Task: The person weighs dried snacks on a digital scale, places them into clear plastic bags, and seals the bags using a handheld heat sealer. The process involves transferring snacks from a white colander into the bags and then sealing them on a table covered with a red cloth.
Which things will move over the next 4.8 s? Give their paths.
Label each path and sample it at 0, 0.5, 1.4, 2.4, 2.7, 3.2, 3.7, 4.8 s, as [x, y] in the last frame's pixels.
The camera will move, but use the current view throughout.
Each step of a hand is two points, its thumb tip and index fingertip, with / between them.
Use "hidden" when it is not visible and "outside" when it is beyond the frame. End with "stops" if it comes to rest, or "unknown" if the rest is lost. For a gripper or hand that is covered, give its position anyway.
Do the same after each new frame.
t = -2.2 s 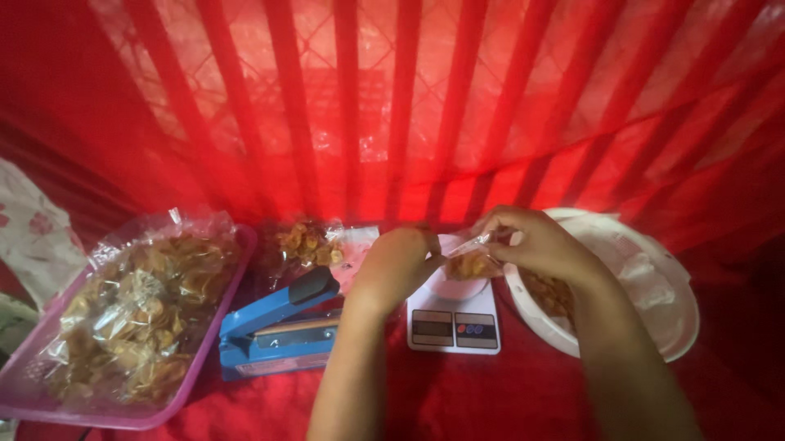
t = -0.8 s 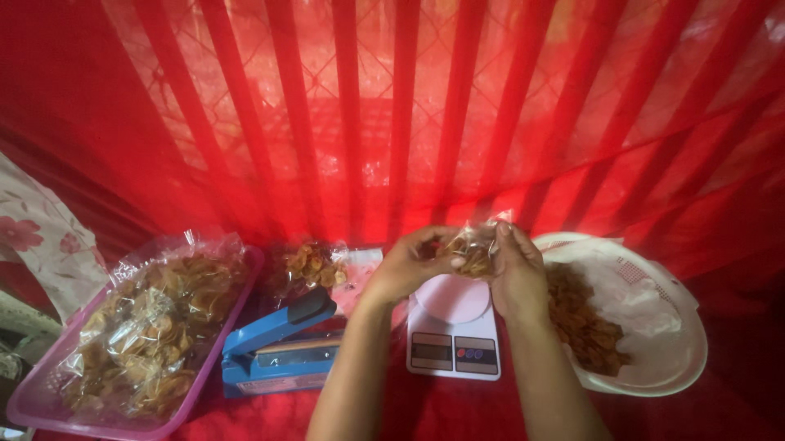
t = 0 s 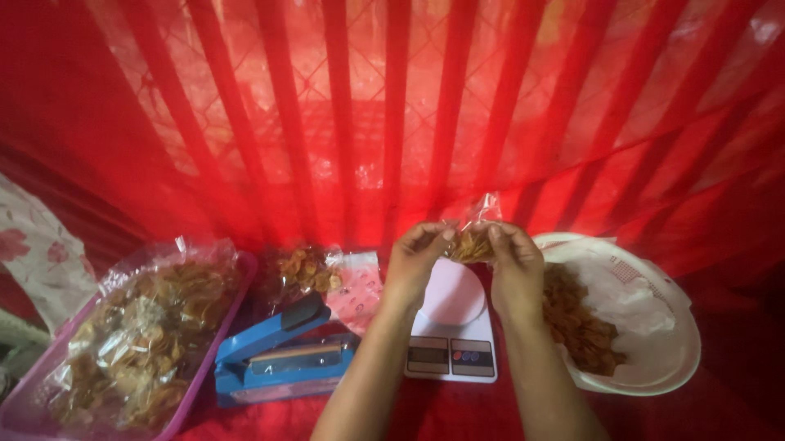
small clear bag of dried snacks: [472, 238] [458, 238] [473, 252] [461, 254] [451, 249] [452, 249] [460, 247] [458, 264]
left hand: [450, 234]/[451, 229] [439, 228]/[440, 226] [451, 243]/[449, 225] [435, 231]/[437, 225] [425, 225]/[424, 223] [424, 224]/[421, 217] [435, 228]/[441, 227] [433, 230]/[437, 226]
right hand: [496, 232]/[485, 227] [475, 240]/[488, 208] [509, 226]/[493, 223] [497, 228]/[483, 220] [476, 233]/[464, 227] [478, 234]/[469, 231] [491, 230]/[479, 230] [483, 234]/[468, 231]

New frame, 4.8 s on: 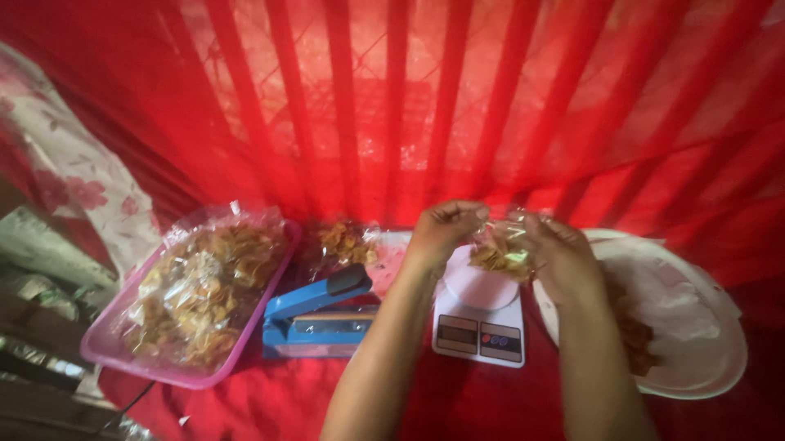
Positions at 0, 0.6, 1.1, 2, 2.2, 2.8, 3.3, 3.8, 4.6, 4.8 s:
small clear bag of dried snacks: [503, 249] [456, 272] [458, 281] [336, 323] stops
left hand: [481, 212]/[485, 208] [418, 267]/[415, 251] [421, 263]/[430, 264] [325, 347]/[325, 327] [325, 346]/[321, 328] [326, 345]/[316, 329] [330, 340]/[314, 328] [337, 344]/[304, 327] stops
right hand: [532, 220]/[516, 216] [471, 243]/[455, 245] [474, 255]/[460, 254] [359, 340]/[338, 337] [360, 343]/[336, 338] [360, 342]/[336, 336] [365, 343]/[341, 323] [337, 325]/[305, 315] [360, 330]/[335, 310] [366, 335]/[341, 314]

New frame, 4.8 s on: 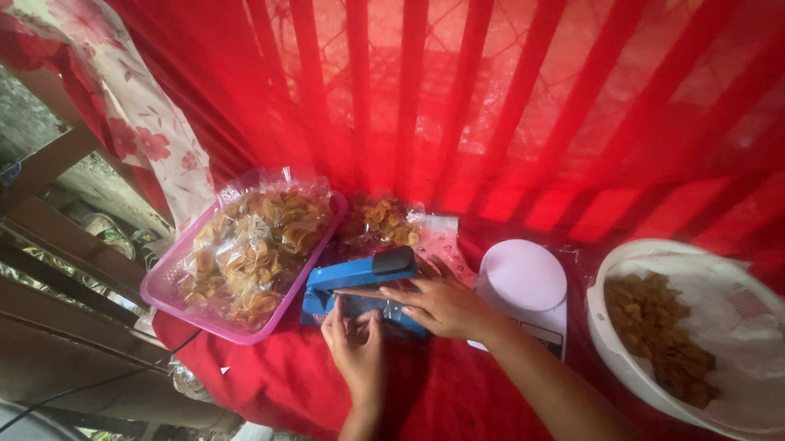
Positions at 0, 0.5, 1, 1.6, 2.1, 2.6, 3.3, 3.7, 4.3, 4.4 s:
small clear bag of dried snacks: [370, 298] [369, 296] [367, 296] [369, 296] [371, 297] [371, 270] [371, 272] [372, 270] [371, 269] [367, 266]
left hand: [376, 316]/[340, 295] [377, 316]/[341, 296] [376, 316]/[340, 294] [375, 315]/[339, 294] [375, 315]/[338, 295] [373, 316]/[336, 294] [361, 305]/[368, 312] [361, 305]/[368, 312] [362, 301]/[369, 306] [363, 297]/[369, 303]
right hand: [405, 313]/[381, 289] [402, 318]/[378, 292] [398, 321]/[375, 298] [404, 319]/[385, 294] [407, 280]/[398, 249] [412, 302]/[401, 279] [415, 299]/[403, 284] [416, 298]/[404, 282] [415, 298]/[400, 278] [412, 289]/[396, 270]

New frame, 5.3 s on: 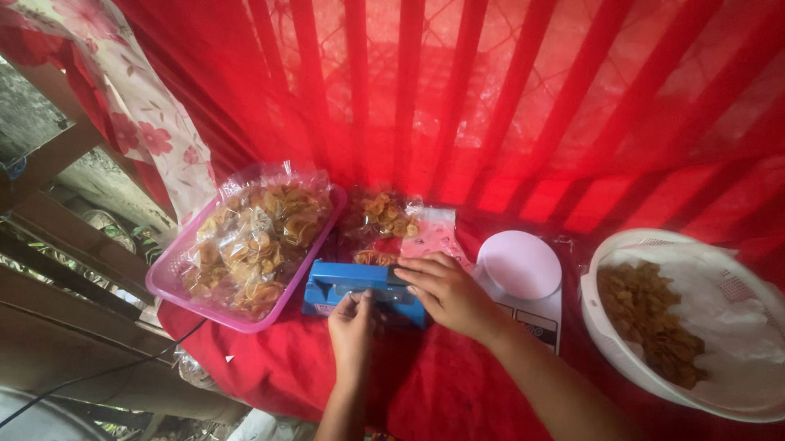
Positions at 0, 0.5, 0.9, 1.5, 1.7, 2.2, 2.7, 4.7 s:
small clear bag of dried snacks: [374, 262] [374, 265] [374, 264] [373, 263] [373, 262] [435, 278] [508, 252] hidden
left hand: [365, 293]/[372, 302] [373, 297]/[376, 303] [374, 298]/[377, 303] [373, 298]/[377, 304] [373, 295]/[379, 301] [431, 267]/[441, 274] [495, 228]/[479, 204] [468, 196]/[450, 163]
right hand: [414, 292]/[397, 273] [410, 293]/[399, 276] [411, 292]/[400, 275] [410, 291]/[399, 274] [407, 286]/[397, 269] [458, 281]/[448, 235] [509, 253]/[502, 236] [502, 272]/[495, 258]

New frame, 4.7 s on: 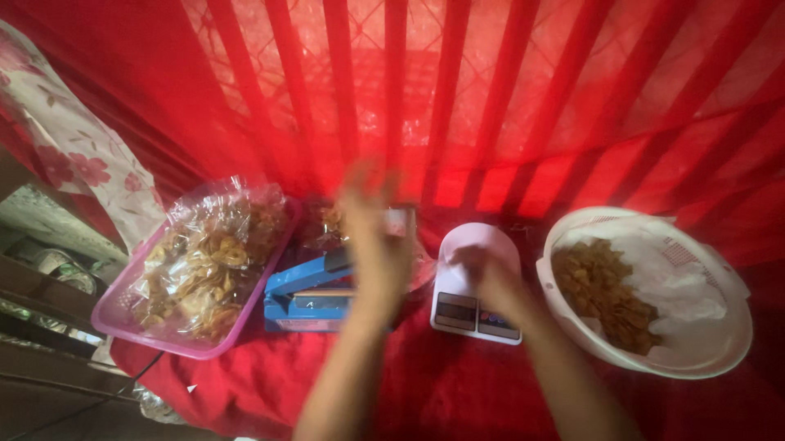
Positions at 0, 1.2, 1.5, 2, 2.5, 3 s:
empty clear plastic bag: hidden [510, 215] [493, 206] [506, 220] [535, 222] [536, 226]
left hand: [406, 201]/[383, 170] [480, 204]/[494, 207] [491, 205]/[489, 210] [503, 206]/[498, 223] [522, 226]/[529, 216] [514, 229]/[531, 214]
right hand: [458, 269]/[450, 257] [558, 210]/[552, 204] [551, 204]/[577, 188] [508, 228]/[514, 217] [534, 221]/[543, 210] [630, 223]/[622, 223]

